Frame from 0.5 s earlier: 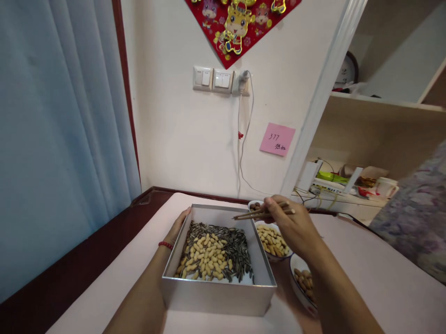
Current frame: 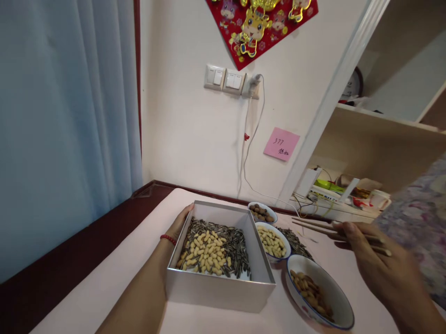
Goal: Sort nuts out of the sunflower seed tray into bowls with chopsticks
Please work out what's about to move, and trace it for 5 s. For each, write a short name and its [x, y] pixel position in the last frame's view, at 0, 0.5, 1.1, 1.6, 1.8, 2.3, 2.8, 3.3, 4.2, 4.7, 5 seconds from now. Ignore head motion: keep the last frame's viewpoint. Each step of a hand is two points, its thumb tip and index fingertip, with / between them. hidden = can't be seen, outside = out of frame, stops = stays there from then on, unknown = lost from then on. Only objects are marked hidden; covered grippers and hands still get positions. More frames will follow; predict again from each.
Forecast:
pair of wooden chopsticks: [340, 233] [246, 228] [220, 219] [225, 219] [242, 220] [354, 236] [302, 227] [229, 223] [222, 223] [250, 228] [346, 232]
right hand: [344, 220]/[336, 227] [252, 218]/[247, 229] [219, 206]/[222, 220] [226, 206]/[227, 220] [246, 207]/[243, 219] [369, 226]/[355, 233] [315, 218]/[302, 224] [229, 211]/[230, 225] [221, 213]/[223, 227] [256, 217]/[253, 231] [355, 222]/[343, 229]

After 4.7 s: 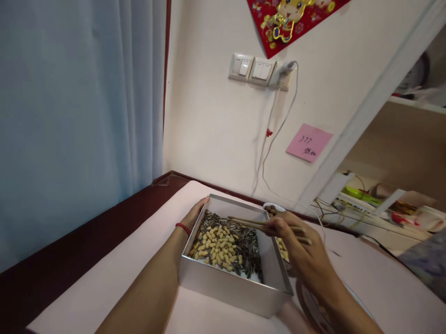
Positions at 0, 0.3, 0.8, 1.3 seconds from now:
pair of wooden chopsticks: [268, 228] [391, 251] [316, 246] [272, 236]
right hand: [277, 218]/[271, 232] [408, 241]/[386, 246] [326, 236]/[313, 243] [272, 225]/[273, 242]

